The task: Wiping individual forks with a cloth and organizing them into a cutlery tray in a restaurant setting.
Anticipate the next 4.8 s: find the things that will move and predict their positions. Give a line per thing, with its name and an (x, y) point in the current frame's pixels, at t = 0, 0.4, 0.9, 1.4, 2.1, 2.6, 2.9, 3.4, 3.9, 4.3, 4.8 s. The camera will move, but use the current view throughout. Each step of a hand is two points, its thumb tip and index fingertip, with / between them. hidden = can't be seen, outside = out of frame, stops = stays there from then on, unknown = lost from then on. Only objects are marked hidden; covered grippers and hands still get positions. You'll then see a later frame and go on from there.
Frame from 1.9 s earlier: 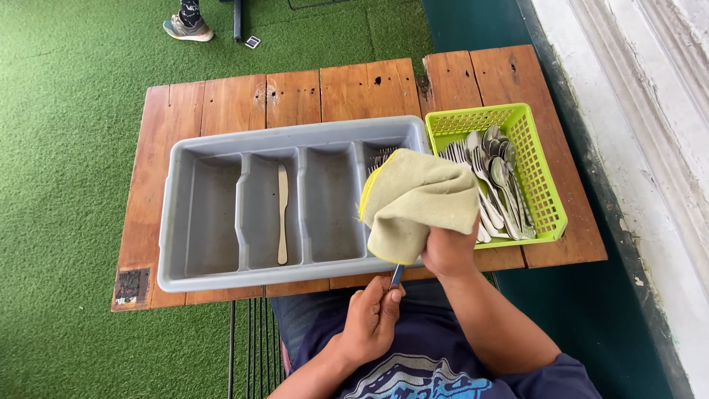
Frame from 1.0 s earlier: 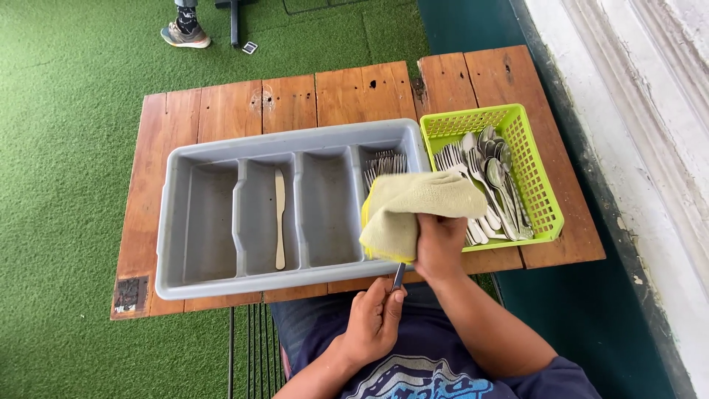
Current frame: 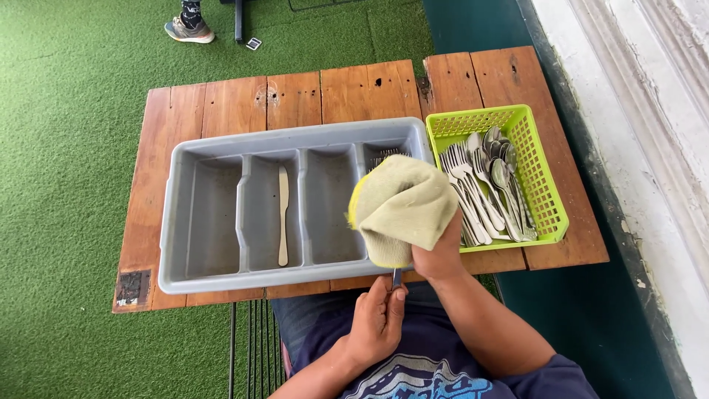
pale green cloth with yellow trim: (403, 206) (400, 213) (411, 214) (416, 213) (398, 220) (395, 235) (408, 224) (409, 253) (420, 249) (432, 231) (422, 239)
left hand: (400, 293)/(400, 298) (399, 290)/(401, 295) (396, 289)/(401, 291) (399, 292)/(403, 294) (396, 288)/(395, 294) (388, 289)/(383, 310) (398, 292)/(405, 298) (382, 299)/(397, 317) (385, 301)/(365, 331) (391, 304)/(386, 311) (382, 310)/(391, 293)
right hand: (427, 247)/(432, 231) (425, 249)/(429, 233) (426, 251)/(430, 235) (425, 252)/(427, 237) (377, 246)/(381, 227) (381, 256)/(389, 238) (389, 246)/(397, 230) (385, 252)/(393, 237) (388, 247)/(395, 234) (398, 238)/(406, 227) (398, 243)/(406, 234)

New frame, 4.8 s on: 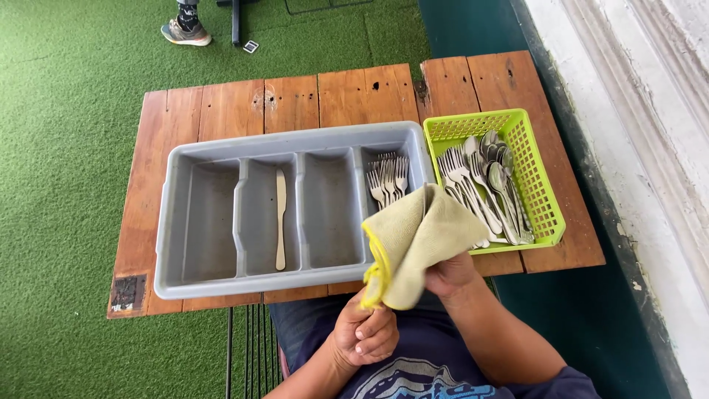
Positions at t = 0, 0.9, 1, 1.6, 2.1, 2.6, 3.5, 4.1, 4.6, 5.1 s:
pale green cloth with yellow trim: (419, 238) (403, 247) (419, 229) (408, 239) (390, 260) (386, 240) (398, 223) (401, 232) (406, 234) (395, 293)
silver fork: hidden (397, 253) (404, 250) (404, 244) (387, 226) (382, 205) (397, 200) (410, 197) (409, 193) (374, 255)
left hand: (378, 309)/(387, 292) (378, 293)/(368, 325) (383, 296)/(384, 311) (382, 291)/(380, 307) (388, 289)/(388, 313) (371, 287)/(366, 304) (391, 278)/(390, 285) (395, 283)/(398, 306) (385, 282)/(381, 290) (355, 255)/(380, 235)
right hand: (395, 243)/(402, 233) (382, 250)/(390, 243) (387, 246)/(395, 240) (383, 247)/(391, 243) (383, 265)/(392, 263) (376, 247)/(383, 239) (394, 224)/(397, 214) (403, 223)/(413, 206) (398, 249)/(396, 227) (393, 276)/(388, 254)

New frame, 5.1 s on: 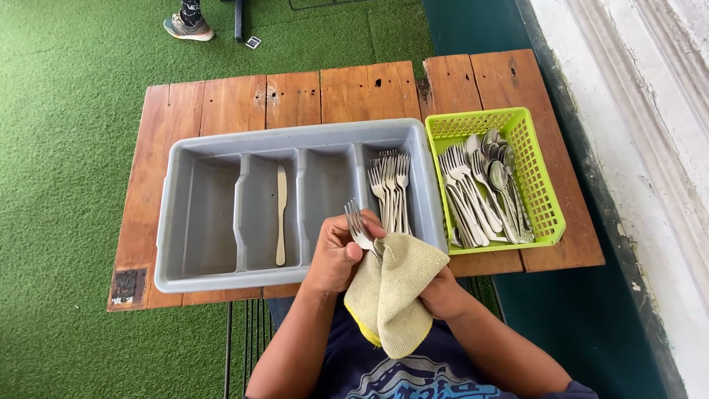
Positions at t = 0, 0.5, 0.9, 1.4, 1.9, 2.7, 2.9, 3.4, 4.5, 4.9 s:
pale green cloth with yellow trim: (395, 289) (394, 288) (399, 279) (397, 258) (399, 260) (410, 303) (410, 297) (402, 273) (408, 269) (436, 231)
silver fork: (376, 252) (373, 247) (362, 232) (370, 229) (357, 225) (387, 273) (364, 261) (367, 237) (340, 205) (392, 236)
left hand: (357, 251)/(381, 231) (356, 233)/(379, 232) (327, 216)/(354, 213) (364, 217)/(367, 220) (337, 208)/(343, 214) (367, 278)/(387, 257) (332, 266)/(351, 242) (349, 231)/(356, 221) (377, 222)/(392, 217) (401, 262)/(407, 266)
right hand: (393, 273)/(389, 251) (392, 280)/(384, 260) (394, 273)/(390, 256) (393, 259)/(389, 254) (392, 258)/(390, 260) (382, 276)/(398, 260) (386, 277)/(398, 263) (391, 273)/(395, 267) (397, 270)/(420, 239) (423, 231)/(451, 210)

